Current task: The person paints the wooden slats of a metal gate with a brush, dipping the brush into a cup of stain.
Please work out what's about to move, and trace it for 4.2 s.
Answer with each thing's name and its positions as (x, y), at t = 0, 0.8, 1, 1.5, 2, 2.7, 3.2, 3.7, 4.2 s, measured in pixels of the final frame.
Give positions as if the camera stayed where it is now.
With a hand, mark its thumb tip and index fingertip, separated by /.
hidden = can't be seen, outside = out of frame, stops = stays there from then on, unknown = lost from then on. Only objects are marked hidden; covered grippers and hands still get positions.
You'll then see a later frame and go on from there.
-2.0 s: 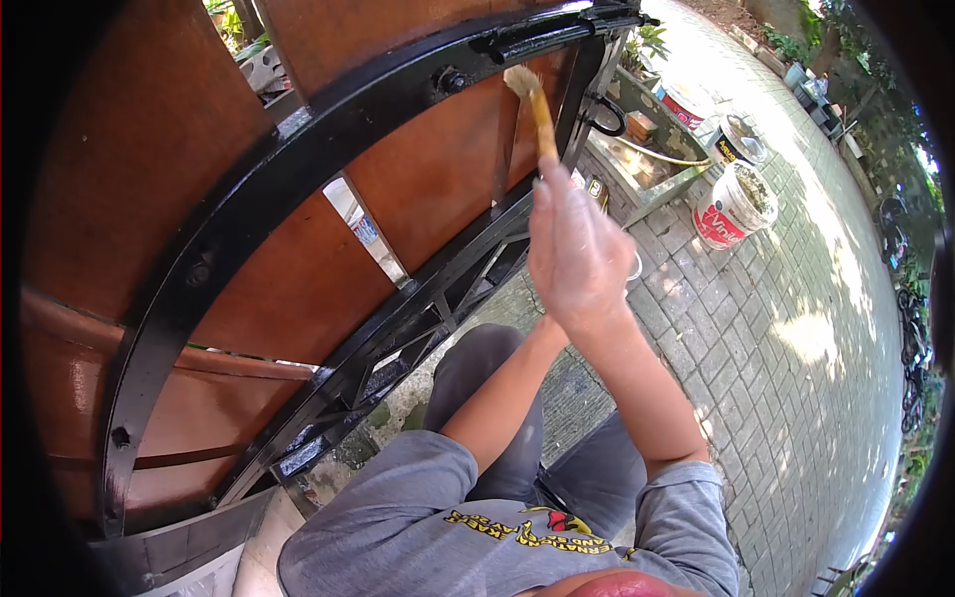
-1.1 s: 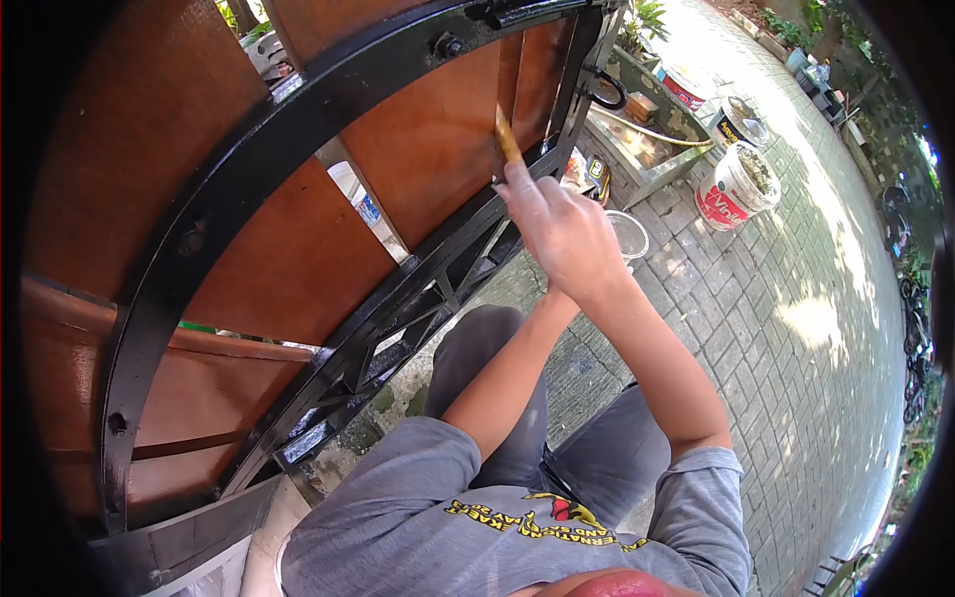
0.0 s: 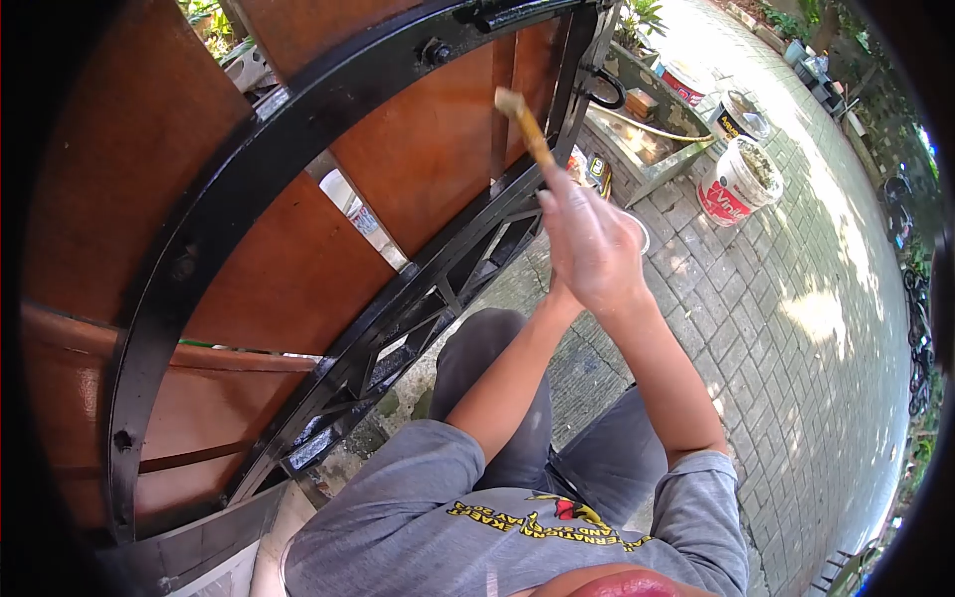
wooden paintbrush with red tip: (539, 146) (611, 130) (556, 121) (559, 87) (534, 101) (522, 162) (544, 164) (555, 159) (698, 292)
clear plastic cup: hidden hidden hidden hidden (609, 242) (614, 246) (618, 247) (619, 246) (649, 284)
right hand: (540, 203)/(548, 164) (599, 181)/(623, 148) (553, 183)/(571, 136) (546, 151)/(571, 102) (499, 160)/(539, 118) (502, 204)/(521, 176) (551, 172)/(541, 169) (564, 165)/(553, 160) (755, 312)/(736, 274)

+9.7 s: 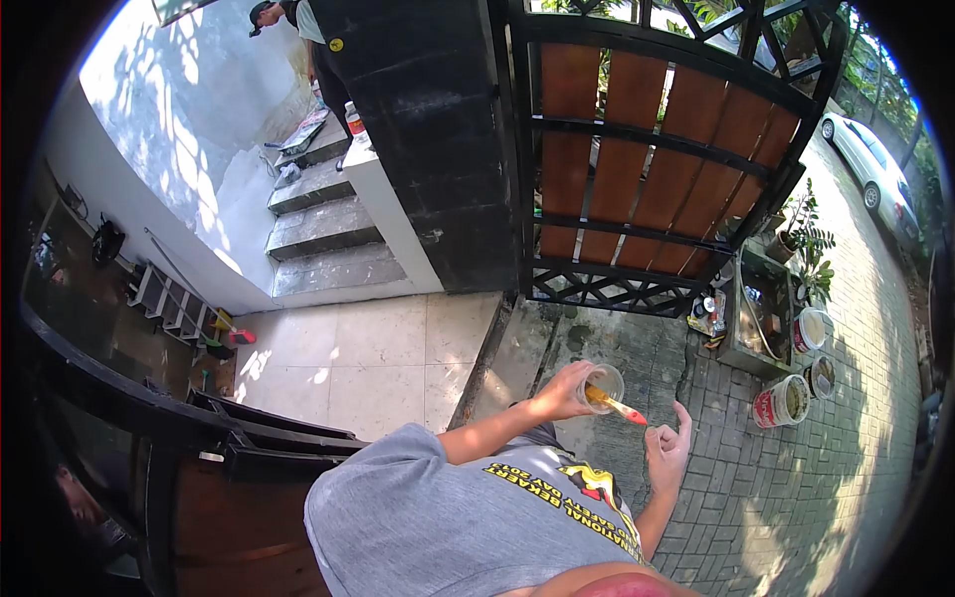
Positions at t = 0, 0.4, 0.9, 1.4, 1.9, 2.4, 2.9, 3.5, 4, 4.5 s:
wooden paintbrush with red tip: (615, 404) (623, 412) (620, 408) (648, 418) (643, 408) (640, 407) (635, 404) (625, 391) (613, 378) (629, 386)
clear plastic cup: (598, 388) (610, 396) (604, 391) (633, 399) (627, 390) (624, 387) (619, 386) (607, 373) (595, 362) (612, 369)
left hand: (597, 413)/(597, 371) (603, 421)/(612, 378) (596, 420)/(601, 374) (626, 423)/(634, 382) (621, 415)/(627, 374) (619, 413)/(626, 371) (612, 407)/(621, 367) (604, 398)/(611, 357) (592, 388)/(592, 346) (610, 391)/(614, 354)
right hand: (646, 429)/(675, 405) (628, 423)/(638, 409) (711, 481)/(688, 460) outside outside outside outside outside/(702, 578) outside/(704, 570) outside/(707, 576)

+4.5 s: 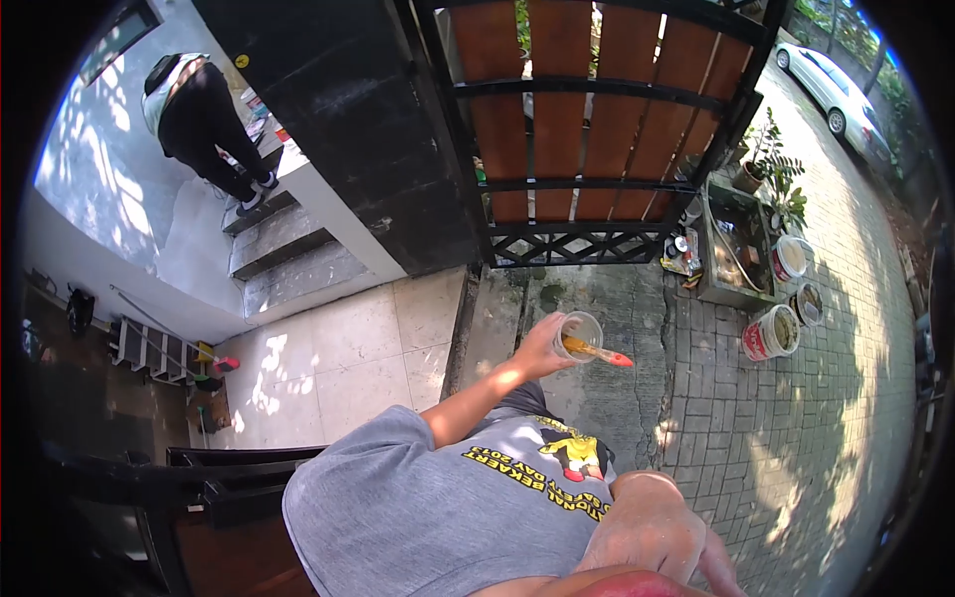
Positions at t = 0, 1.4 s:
wooden paintbrush with red tip: (597, 352) (529, 239)
clear plastic cup: (576, 337) (509, 230)
left hand: (578, 361)/(576, 321) (510, 251)/(507, 216)
right hand: outside/(680, 582) (561, 253)/(587, 244)

